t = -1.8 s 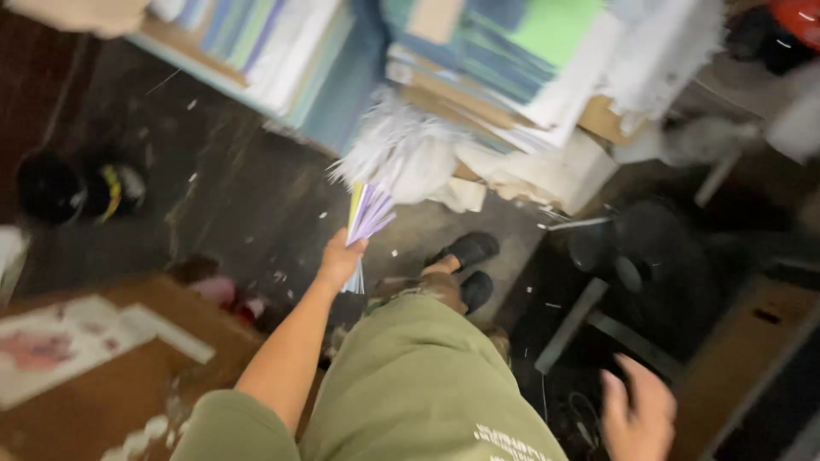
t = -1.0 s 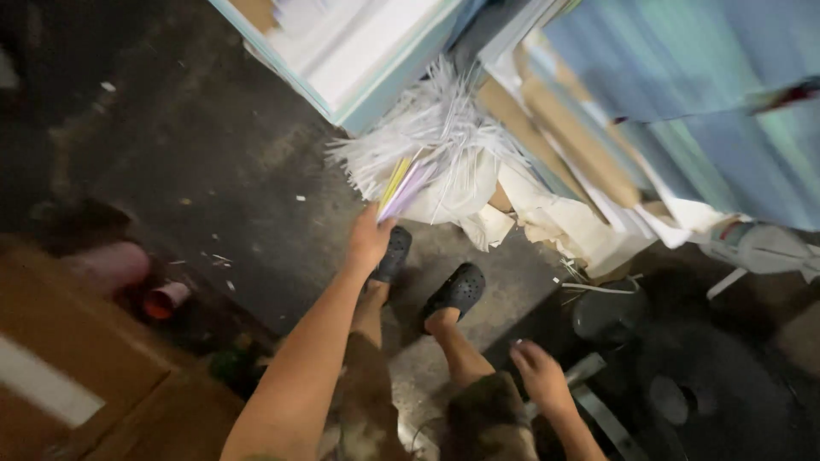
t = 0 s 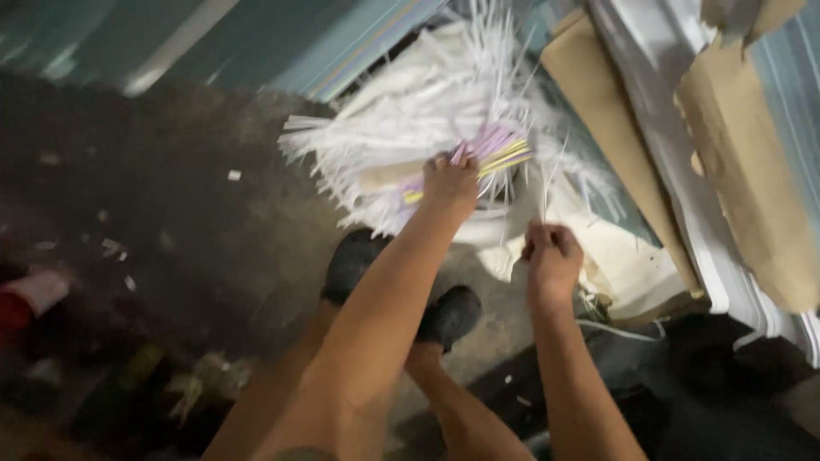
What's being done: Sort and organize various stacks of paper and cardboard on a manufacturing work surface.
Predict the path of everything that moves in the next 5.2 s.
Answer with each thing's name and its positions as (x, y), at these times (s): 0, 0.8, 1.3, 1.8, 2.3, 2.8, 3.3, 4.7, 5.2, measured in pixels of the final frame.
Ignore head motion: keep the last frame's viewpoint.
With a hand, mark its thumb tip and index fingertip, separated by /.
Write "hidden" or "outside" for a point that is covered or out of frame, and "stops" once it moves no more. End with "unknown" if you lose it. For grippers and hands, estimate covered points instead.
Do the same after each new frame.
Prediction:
bunch of purple and yellow paper strips: (477, 160) (376, 350) stops
left hand: (464, 182)/(468, 158) (285, 329)/(269, 331) unknown

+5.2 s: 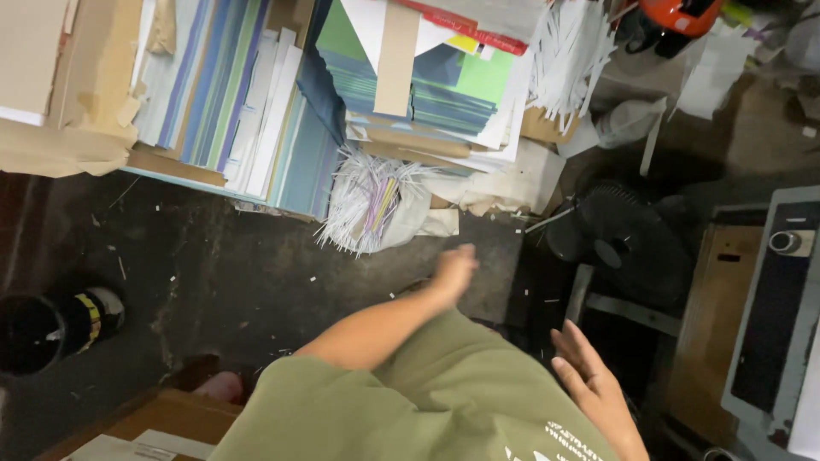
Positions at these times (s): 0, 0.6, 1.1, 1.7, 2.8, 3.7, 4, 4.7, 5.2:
left hand: (468, 252)/(473, 264) (415, 197)/(419, 180) (602, 249)/(614, 256) outside outside outside outside outside outside
right hand: (554, 363)/(565, 326) (532, 383)/(547, 363) outside outside outside outside outside outside outside

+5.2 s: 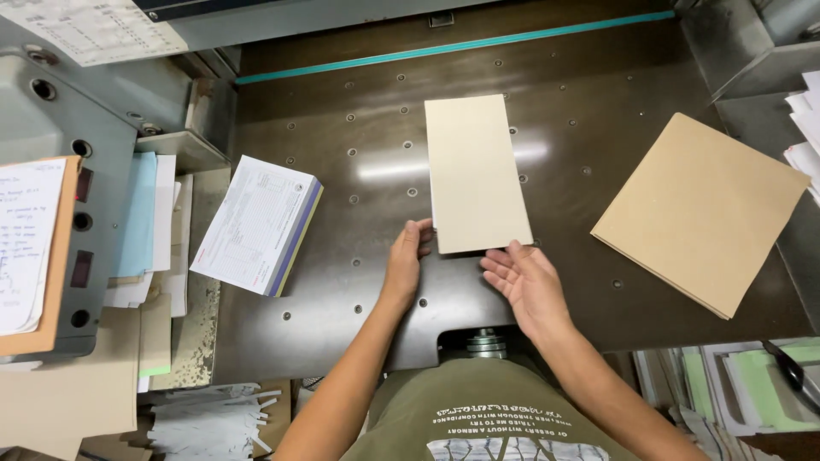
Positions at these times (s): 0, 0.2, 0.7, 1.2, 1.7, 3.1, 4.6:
beige rectangular cardboard piece: (477, 173) (484, 174) (488, 173) (531, 181) (655, 203) (483, 166) (487, 171)
stack of white, purple and yellow forms: (438, 224) (462, 196) (462, 196) (462, 196) (462, 196) (462, 196) (466, 190)
left hand: (410, 223)/(432, 221) (425, 226)/(429, 214) (456, 235)/(451, 214) (457, 239)/(446, 218) (454, 227)/(445, 222) (402, 151)/(405, 150) (439, 219)/(421, 197)
right hand: (516, 243)/(505, 250) (534, 230)/(526, 239) (532, 227)/(528, 232) (572, 246)/(581, 238) (677, 285)/(695, 278) (520, 236)/(527, 229) (529, 235)/(545, 212)

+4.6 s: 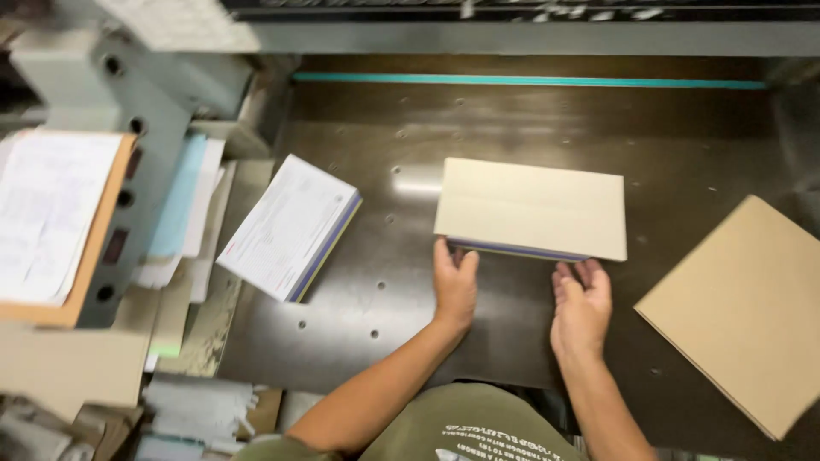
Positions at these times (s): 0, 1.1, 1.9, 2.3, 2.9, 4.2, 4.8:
beige rectangular cardboard piece: (533, 209) hidden hidden (616, 197) stops
stack of white, purple and yellow forms: (519, 248) hidden hidden (562, 205) stops
left hand: (474, 251)/(457, 223) (453, 44)/(438, 29) (461, 108)/(438, 89) (438, 336)/(436, 317) (432, 356)/(432, 342) (461, 106)/(438, 84) (462, 53)/(455, 45)
right hand: (566, 279)/(585, 255) (547, 38)/(559, 33) (515, 136)/(525, 124) (556, 338)/(560, 323) (548, 351)/(552, 342) (549, 124)/(564, 93) (535, 57)/(538, 50)

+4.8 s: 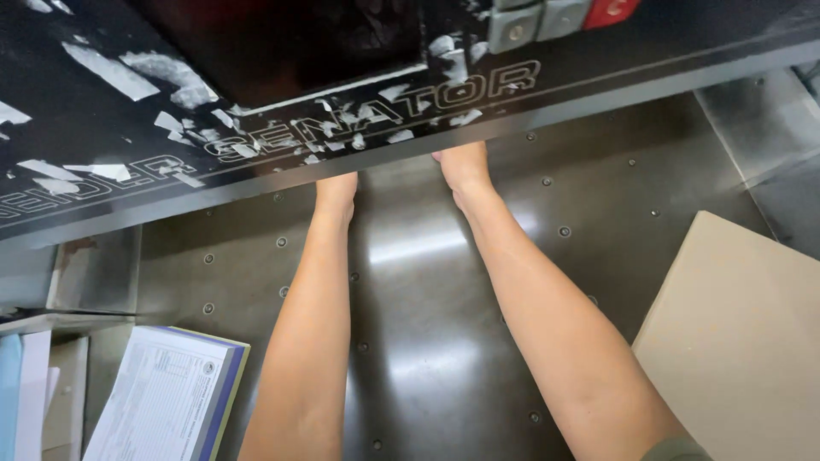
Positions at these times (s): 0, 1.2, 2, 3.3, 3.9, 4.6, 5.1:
stack of white, purple and yellow forms: (170, 397) (170, 397) (304, 408) (367, 372) (371, 374) (374, 378) outside
left hand: (353, 148)/(344, 136) outside outside outside outside outside outside
right hand: (442, 134)/(443, 123) outside outside (404, 442)/(403, 435) (399, 460)/(409, 439) outside/(407, 445) outside

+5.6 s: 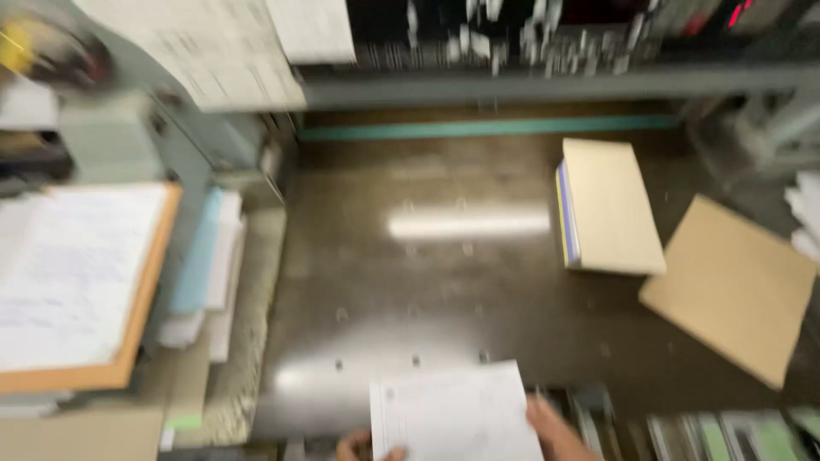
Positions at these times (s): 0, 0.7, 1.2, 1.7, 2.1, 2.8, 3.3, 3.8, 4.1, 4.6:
stack of white, purple and yellow forms: (468, 372) (492, 401) (493, 390) (487, 386) (496, 377) (438, 302) (371, 188) (351, 162) (331, 171) (337, 172)

